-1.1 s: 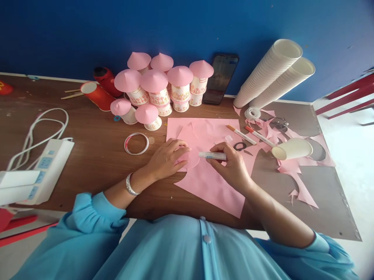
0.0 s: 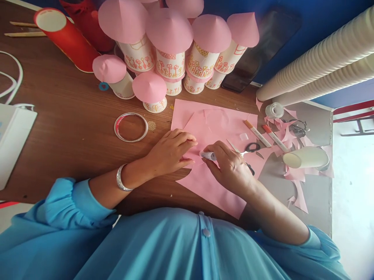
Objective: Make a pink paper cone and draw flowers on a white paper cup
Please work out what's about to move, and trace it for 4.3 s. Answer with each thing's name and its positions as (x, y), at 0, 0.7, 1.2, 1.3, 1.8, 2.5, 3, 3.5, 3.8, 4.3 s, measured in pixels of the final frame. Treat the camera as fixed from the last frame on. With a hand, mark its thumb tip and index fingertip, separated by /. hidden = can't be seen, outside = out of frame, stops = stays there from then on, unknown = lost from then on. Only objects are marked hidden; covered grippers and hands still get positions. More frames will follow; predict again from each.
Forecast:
white glue stick: (209, 156) (230, 148) (208, 157) (210, 156) (233, 149) (213, 157) (212, 156) (214, 156) (221, 153) (218, 151)
right hand: (207, 156)/(204, 154) (224, 149)/(223, 147) (206, 157)/(204, 155) (209, 157)/(206, 156) (224, 151)/(223, 148) (211, 158)/(207, 157) (211, 156)/(208, 154) (216, 156)/(210, 155) (219, 154)/(215, 151) (218, 152)/(213, 150)

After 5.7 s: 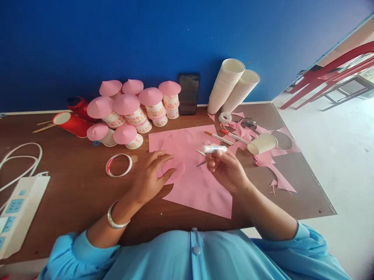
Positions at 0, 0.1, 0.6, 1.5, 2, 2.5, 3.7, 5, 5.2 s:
white glue stick: (214, 149) (208, 158) (206, 175) (201, 177) (198, 179) (194, 176) (190, 167) (221, 123) (219, 122)
small translucent glue cap: (207, 142) (207, 142) (207, 142) (207, 142) (207, 142) (207, 142) (210, 142) (214, 121) (213, 118)
left hand: (175, 167)/(176, 156) (189, 171)/(188, 154) (204, 177)/(207, 167) (203, 178)/(200, 176) (199, 180)/(200, 179) (197, 179)/(198, 174) (193, 170)/(193, 165) (177, 164)/(176, 150) (162, 165)/(161, 153)
right hand: (214, 151)/(210, 152) (209, 155)/(204, 161) (214, 177)/(209, 182) (206, 185)/(202, 184) (200, 188)/(201, 183) (198, 183)/(195, 188) (205, 144)/(206, 143) (222, 126)/(223, 124) (222, 124)/(222, 121)

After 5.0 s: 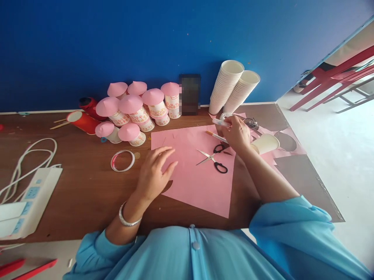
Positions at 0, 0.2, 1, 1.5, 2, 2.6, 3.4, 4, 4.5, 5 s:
pink paper circle / cone: (170, 163) (170, 163) (175, 157) (185, 157) (188, 157) (187, 162) (189, 166) stops
left hand: (175, 161)/(174, 148) (162, 162)/(161, 151) (172, 159)/(169, 158) (184, 157)/(178, 158) (185, 155)/(177, 159) (189, 158)/(180, 159) (191, 161)/(184, 163) (194, 168)/(189, 168) (195, 171)/(196, 168) (195, 173)/(192, 172)
right hand: (222, 126)/(223, 124) (223, 124)/(222, 122) (190, 170)/(188, 165) (194, 154)/(195, 158) (193, 154)/(197, 162) (190, 160)/(194, 168) (191, 157)/(195, 169) (193, 157)/(198, 167) (196, 156)/(200, 168) (192, 165)/(199, 173)

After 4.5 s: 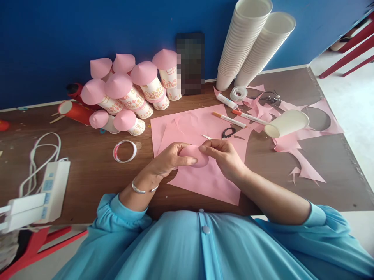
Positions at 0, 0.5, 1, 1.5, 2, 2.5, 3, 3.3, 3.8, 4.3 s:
pink paper circle / cone: (195, 156) (192, 156) (190, 157) (190, 160) (191, 163) (189, 169) (188, 164) (188, 165) (191, 166) (189, 161)
left hand: (200, 161)/(201, 158) (200, 164)/(197, 162) (198, 163)/(193, 162) (191, 157)/(184, 160) (193, 162)/(184, 162) (194, 167)/(184, 168) (193, 169)/(192, 167) (194, 170)/(193, 168) (198, 171)/(198, 169) (191, 163)/(194, 160)
right hand: (199, 145)/(206, 157) (195, 156)/(205, 163) (194, 159)/(199, 163) (195, 149)/(202, 161) (197, 153)/(201, 164) (193, 162)/(201, 170) (194, 160)/(200, 165) (195, 162)/(199, 168) (195, 157)/(202, 167) (197, 161)/(198, 160)

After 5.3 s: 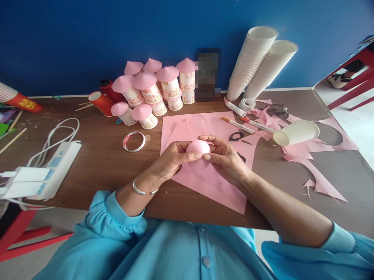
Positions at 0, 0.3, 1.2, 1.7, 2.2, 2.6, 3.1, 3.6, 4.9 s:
left hand: (203, 154)/(207, 151) (202, 153)/(206, 152) (201, 150)/(196, 155) (199, 149)/(191, 156) (203, 152)/(187, 159) (200, 149)/(191, 156) (198, 146)/(187, 155) (195, 148)/(191, 152) (200, 153)/(188, 157)
right hand: (203, 156)/(200, 139) (202, 155)/(200, 140) (204, 155)/(201, 136) (205, 155)/(202, 137) (202, 156)/(200, 138) (204, 153)/(202, 136) (205, 151)/(201, 137) (208, 146)/(205, 136) (203, 156)/(200, 138)

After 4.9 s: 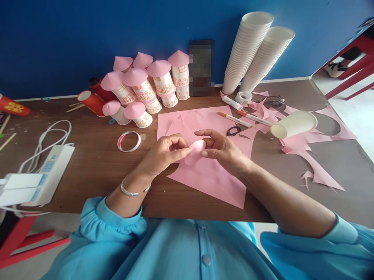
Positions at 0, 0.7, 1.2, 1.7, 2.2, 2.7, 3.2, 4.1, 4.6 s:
pink paper circle / cone: (195, 151) (193, 158) (191, 157) (193, 155) (191, 150) (191, 153) (192, 151) (156, 137) (158, 141)
left hand: (195, 150)/(184, 155) (194, 158)/(187, 161) (198, 158)/(190, 161) (199, 151)/(190, 159) (192, 143)/(184, 149) (196, 149)/(198, 149) (194, 146)/(196, 149) (152, 130)/(154, 128) (155, 135)/(158, 137)
right hand: (199, 153)/(196, 134) (195, 166)/(191, 147) (193, 164)/(190, 146) (193, 162)/(191, 146) (200, 145)/(196, 141) (199, 152)/(195, 137) (200, 150)/(196, 137) (204, 143)/(198, 138) (190, 120)/(193, 122)

